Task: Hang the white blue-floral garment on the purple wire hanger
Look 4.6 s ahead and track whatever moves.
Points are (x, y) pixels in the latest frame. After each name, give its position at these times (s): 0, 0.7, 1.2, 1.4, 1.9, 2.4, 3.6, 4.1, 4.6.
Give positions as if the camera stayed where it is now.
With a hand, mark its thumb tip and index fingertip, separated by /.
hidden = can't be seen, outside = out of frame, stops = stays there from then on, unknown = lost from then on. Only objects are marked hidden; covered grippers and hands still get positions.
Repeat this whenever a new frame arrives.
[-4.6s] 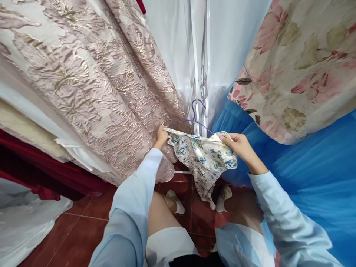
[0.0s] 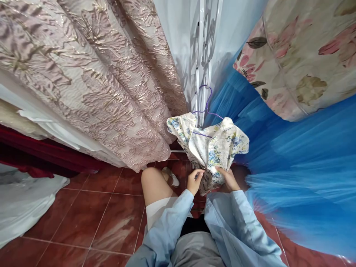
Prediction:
white blue-floral garment: (209, 152) (206, 150) (201, 145) (202, 146) (203, 143) (197, 145) (203, 149) (195, 143) (201, 146)
left hand: (203, 173)/(204, 172) (202, 175)/(203, 178) (198, 178)/(198, 181) (199, 177)/(199, 180) (202, 177)/(204, 176) (202, 180)/(200, 183) (203, 121)/(198, 122) unknown
right hand: (216, 167)/(215, 162) (215, 169)/(221, 165) (197, 173)/(200, 180) (198, 173)/(200, 179) (203, 175)/(203, 178) (200, 145)/(202, 151) (202, 124)/(202, 128) (198, 157)/(198, 160) (187, 160)/(190, 147)

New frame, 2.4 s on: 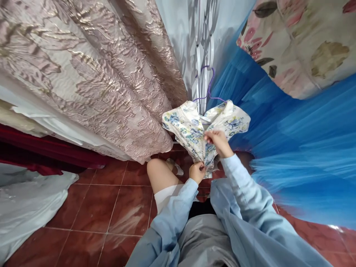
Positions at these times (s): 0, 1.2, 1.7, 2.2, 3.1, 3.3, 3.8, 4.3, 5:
white blue-floral garment: (200, 133) (207, 136) (197, 132) (204, 134) (231, 148) (221, 143) (210, 136) (207, 128) (212, 128)
purple wire hanger: (208, 99) (208, 99) (208, 99) (208, 99) (208, 99) (208, 99) (208, 99) (207, 94) (228, 84)
left hand: (206, 167)/(204, 170) (206, 106)/(201, 108) unknown
right hand: (204, 133)/(206, 139) (205, 110)/(206, 114) (201, 146)/(201, 148) (191, 148)/(193, 135) (245, 121)/(245, 122) (228, 107)/(228, 111) (225, 104)/(226, 107) (226, 102)/(228, 105) (253, 98)/(254, 106)

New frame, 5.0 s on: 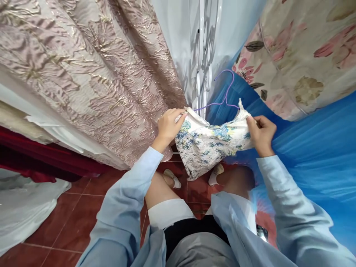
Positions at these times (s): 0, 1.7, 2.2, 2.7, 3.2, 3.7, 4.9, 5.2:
white blue-floral garment: (210, 142) hidden (188, 160) (191, 154) (196, 148) (191, 152) (188, 148) (187, 146)
purple wire hanger: (224, 105) (197, 120) stops
right hand: (248, 117)/(249, 124) (204, 187)/(197, 189) (197, 174)/(200, 173) (200, 177)/(204, 182) (194, 176)/(196, 184) (196, 125)/(195, 134) (197, 162)/(199, 167) (186, 151)/(189, 147)

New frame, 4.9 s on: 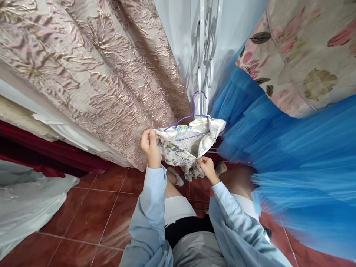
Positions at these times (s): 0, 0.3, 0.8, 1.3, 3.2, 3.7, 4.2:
white blue-floral garment: (189, 147) (188, 144) (205, 144) (203, 175) (202, 147) (189, 149) (184, 146)
left hand: (152, 131)/(154, 132) (149, 145)/(155, 145) (191, 161)/(188, 158) (209, 169)/(212, 159) (155, 130)/(155, 134) (145, 127)/(145, 131) (145, 125)/(148, 127)
right hand: (198, 160)/(200, 166) (187, 149)/(190, 146) (173, 145)/(174, 139) (203, 178)/(204, 183) (227, 128)/(226, 136) unknown

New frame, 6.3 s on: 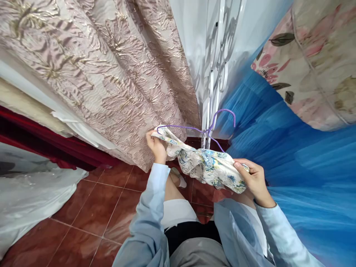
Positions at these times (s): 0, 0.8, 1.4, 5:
white blue-floral garment: (205, 165) (225, 148) (214, 166) (214, 131)
purple wire hanger: (205, 133) (244, 105) (223, 131) (227, 73)
left hand: (156, 132)/(156, 134) (163, 113)/(162, 115) (155, 121)/(156, 122) (193, 168)/(193, 165)
right hand: (233, 164)/(229, 163) (276, 148)/(274, 145) (263, 162)/(262, 161) (208, 162)/(208, 165)

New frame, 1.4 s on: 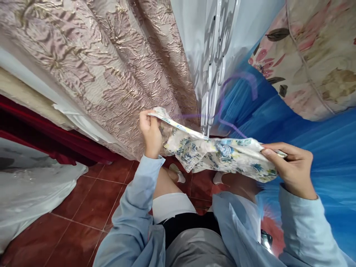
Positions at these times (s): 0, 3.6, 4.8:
white blue-floral garment: (210, 154) (212, 124) (207, 118)
purple wire hanger: (219, 121) (224, 66) (224, 66)
left hand: (155, 113)/(155, 114) (192, 160)/(191, 158) (192, 155)/(192, 152)
right hand: (256, 150)/(256, 149) (206, 154)/(206, 157) (204, 148)/(205, 149)

